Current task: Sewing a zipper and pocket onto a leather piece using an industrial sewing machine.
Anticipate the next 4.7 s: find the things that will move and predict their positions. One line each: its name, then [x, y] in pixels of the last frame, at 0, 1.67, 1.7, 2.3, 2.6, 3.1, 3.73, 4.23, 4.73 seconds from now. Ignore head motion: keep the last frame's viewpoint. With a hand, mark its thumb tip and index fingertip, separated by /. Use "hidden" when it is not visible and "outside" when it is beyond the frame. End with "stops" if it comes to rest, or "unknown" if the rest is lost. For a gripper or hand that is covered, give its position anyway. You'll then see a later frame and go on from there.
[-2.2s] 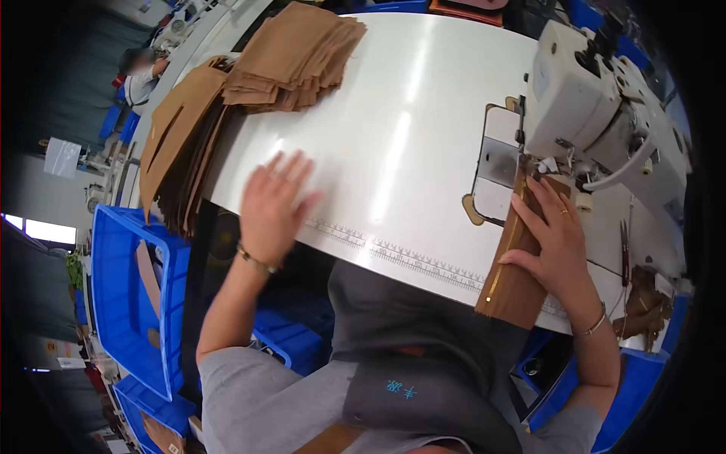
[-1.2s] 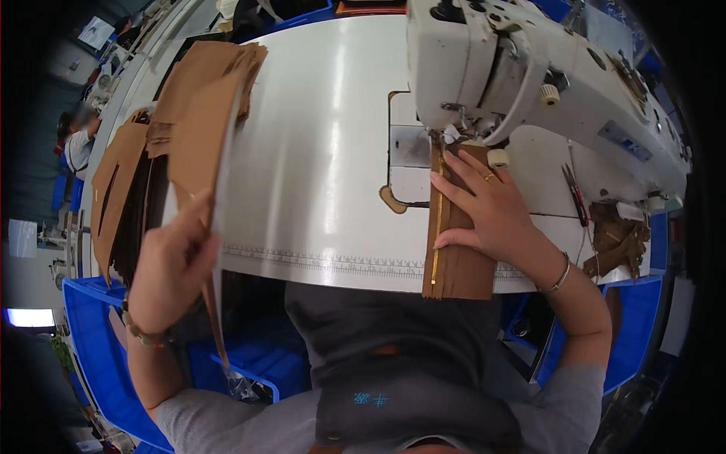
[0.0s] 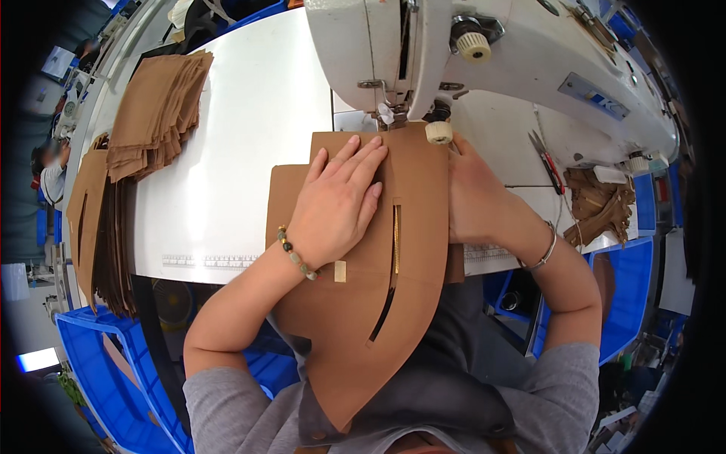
brown pocket lining with gold zipper: [455, 261] [457, 262] [458, 261] [457, 262] [458, 262] [459, 260] [456, 228] [459, 220] [460, 218]
brown leather panel with zipper slot: [365, 250] [356, 214] [356, 213] [357, 213] [356, 212] [356, 212] [355, 210] stops
left hand: [373, 188]/[381, 148] [365, 126]/[365, 106] [365, 126]/[365, 107] [374, 184]/[380, 145] [375, 181]/[381, 142] [374, 180]/[381, 143] [380, 183]/[381, 143] [388, 187]/[383, 141] [388, 185]/[381, 141]
right hand: [412, 215]/[397, 166] [415, 221]/[392, 168] [415, 221]/[391, 168] [414, 216]/[393, 166] [417, 211]/[389, 162] [415, 216]/[394, 168] [451, 151]/[452, 136] [559, 150]/[561, 141] unknown

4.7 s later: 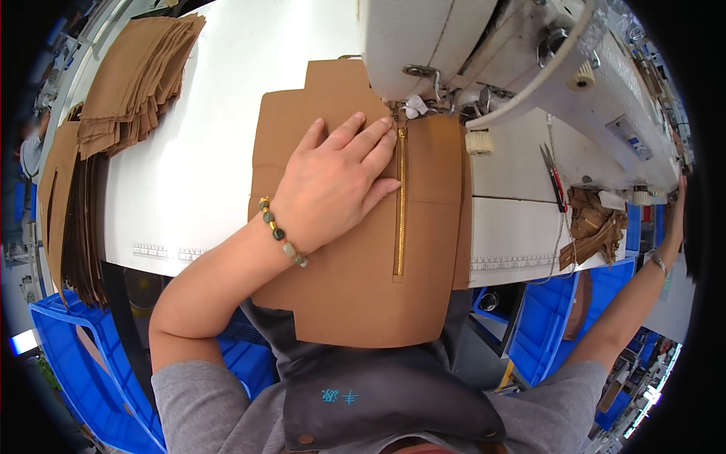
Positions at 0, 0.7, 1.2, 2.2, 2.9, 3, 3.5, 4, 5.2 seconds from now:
brown pocket lining with gold zipper: [465, 227] [464, 227] [464, 224] [461, 252] [460, 256] [460, 256] [463, 242] [463, 238] [466, 196]
brown leather panel with zipper slot: [363, 208] [361, 205] [362, 202] [362, 204] [362, 207] [362, 208] [364, 190] [364, 186] [373, 174]
left hand: [391, 182]/[388, 132] [392, 189]/[387, 130] [391, 187]/[386, 129] [387, 201]/[380, 136] [387, 218]/[389, 148] [386, 217]/[388, 149] [391, 194]/[388, 130] [390, 192]/[386, 133] [355, 253]/[369, 226]

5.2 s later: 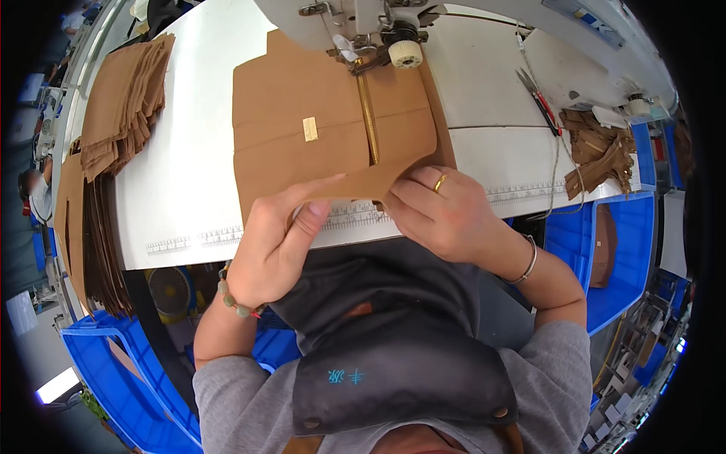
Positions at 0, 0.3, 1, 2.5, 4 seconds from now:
brown leather panel with zipper slot: [337, 125] [336, 124] [338, 129] [340, 133] [335, 105]
left hand: [326, 200]/[342, 175] [320, 194]/[334, 175] [340, 235]/[354, 189] [380, 255]/[377, 204] [368, 157]/[348, 94]
right hand: [404, 218]/[395, 199] [406, 219]/[396, 198] [412, 234]/[397, 210] [449, 212]/[443, 198] [385, 162]/[375, 110]

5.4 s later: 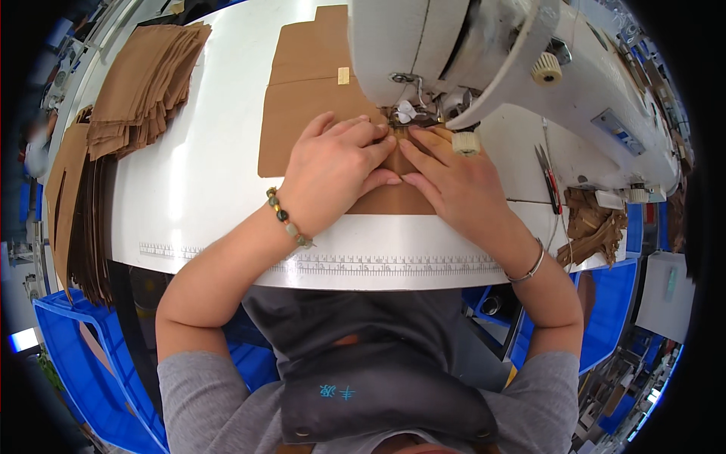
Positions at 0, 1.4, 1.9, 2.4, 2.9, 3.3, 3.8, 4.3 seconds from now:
left hand: [390, 177]/[388, 139] [393, 189]/[388, 140] [392, 184]/[386, 136] [394, 180]/[386, 133] [400, 184]/[392, 135] [401, 185]/[393, 137] [400, 183]/[392, 137] [414, 191]/[412, 142]

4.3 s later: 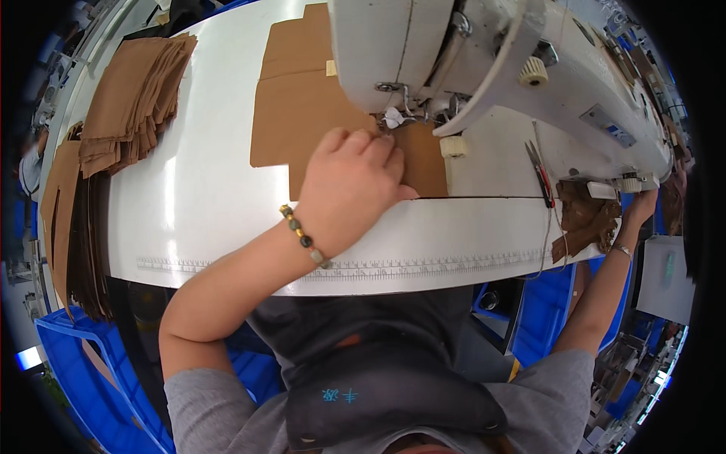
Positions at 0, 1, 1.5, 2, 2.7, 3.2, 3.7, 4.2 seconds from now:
brown pocket lining with gold zipper: hidden [446, 204] [445, 204] [470, 204] hidden hidden hidden hidden
brown leather panel with zipper slot: [327, 104] [451, 158] [450, 158] [451, 155] [483, 168] [427, 144] [418, 134] [417, 140]
left hand: [406, 194]/[402, 145] [328, 174]/[357, 172] [341, 178]/[361, 170] [402, 167]/[420, 143] [406, 196]/[441, 164] [341, 166]/[364, 143] [340, 168]/[363, 152] [348, 177]/[368, 150]

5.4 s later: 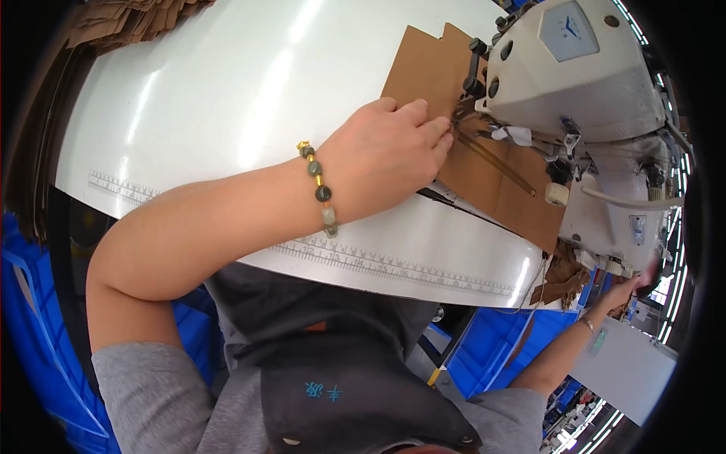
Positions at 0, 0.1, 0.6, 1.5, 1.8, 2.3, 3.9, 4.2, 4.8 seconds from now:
brown leather panel with zipper slot: [476, 159] [476, 160] [474, 154] [493, 173] [490, 172] [484, 172] [492, 161] stops
left hand: [407, 158]/[438, 134] [409, 157]/[440, 133] [417, 160]/[442, 135] [417, 171]/[436, 137] [412, 163]/[432, 131] [417, 165]/[436, 134] [428, 156]/[442, 131] stops
right hand: [635, 275]/[631, 267] [641, 272]/[637, 265] [641, 270]/[637, 261] [599, 261]/[601, 250] [470, 183]/[478, 162] [449, 174]/[462, 149] [627, 270]/[624, 262] unknown

